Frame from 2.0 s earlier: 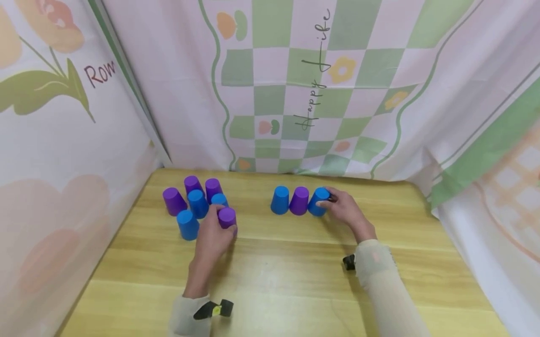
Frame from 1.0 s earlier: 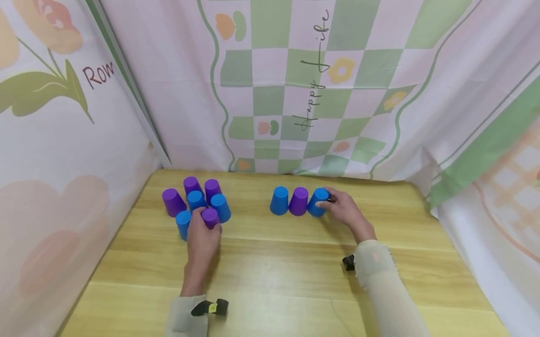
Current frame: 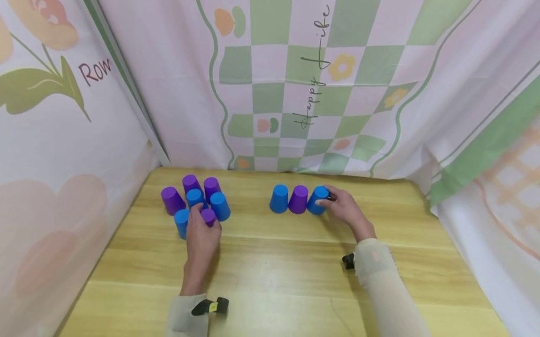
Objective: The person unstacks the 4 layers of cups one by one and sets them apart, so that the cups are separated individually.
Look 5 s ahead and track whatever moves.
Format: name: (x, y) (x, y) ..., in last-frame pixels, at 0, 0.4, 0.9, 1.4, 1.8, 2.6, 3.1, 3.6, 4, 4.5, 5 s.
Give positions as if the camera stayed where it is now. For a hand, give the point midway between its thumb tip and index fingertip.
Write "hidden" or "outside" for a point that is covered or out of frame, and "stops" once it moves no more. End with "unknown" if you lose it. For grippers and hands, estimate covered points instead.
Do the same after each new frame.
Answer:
left hand: (220, 212) (220, 208) (230, 203) (242, 204) (253, 206) (268, 204) (275, 201) (284, 194) (289, 191) (294, 191) (296, 192)

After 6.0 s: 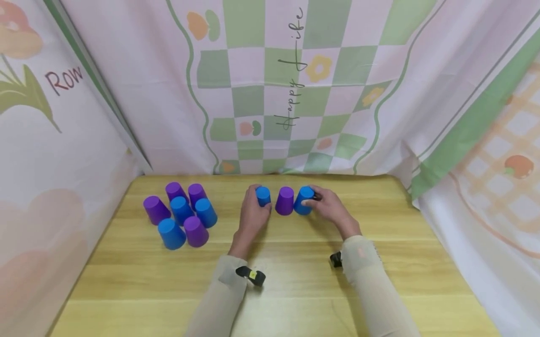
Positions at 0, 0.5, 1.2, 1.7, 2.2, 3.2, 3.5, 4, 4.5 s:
blue plastic cup: (263, 197) (257, 199) (246, 205) (236, 210) (220, 220) (201, 243) (185, 248) (177, 251) (175, 252)
left hand: (276, 195) (271, 196) (261, 200) (249, 205) (235, 214) (216, 237) (200, 242) (192, 245) (187, 244)

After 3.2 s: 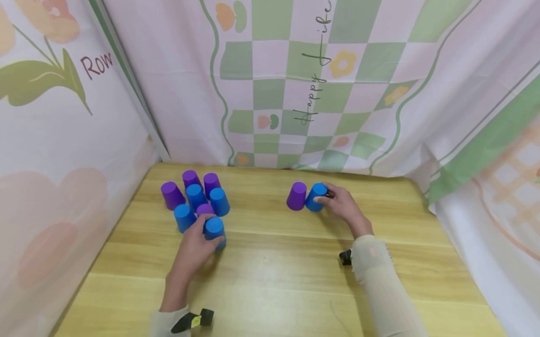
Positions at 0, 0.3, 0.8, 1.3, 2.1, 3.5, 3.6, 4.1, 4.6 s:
blue plastic cup: (215, 231) (199, 235) (192, 238) stops
left hand: (230, 227) (214, 231) (206, 233) (202, 232) (199, 225) (276, 207) (281, 203) (295, 189) (308, 190)

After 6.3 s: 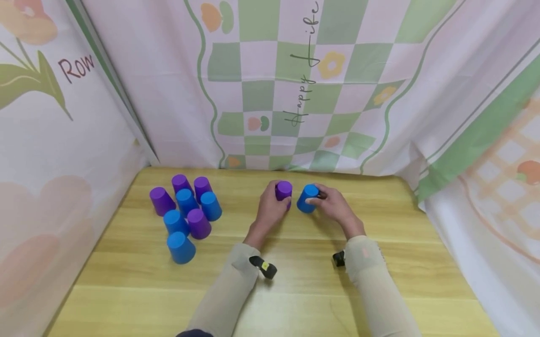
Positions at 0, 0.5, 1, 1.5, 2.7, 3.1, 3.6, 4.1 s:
purple plastic cup: (284, 191) (269, 193) (243, 192) (233, 187) (233, 187) (233, 187) (233, 189) (233, 191)
left hand: (297, 190) (282, 192) (256, 189) (244, 184) (243, 184) (243, 180) (255, 173) (292, 191)

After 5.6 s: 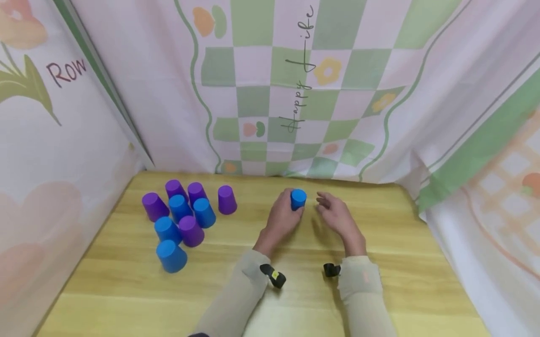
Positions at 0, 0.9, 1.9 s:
blue plastic cup: (298, 199) (272, 204) (235, 212)
left hand: (310, 198) (285, 202) (247, 210)

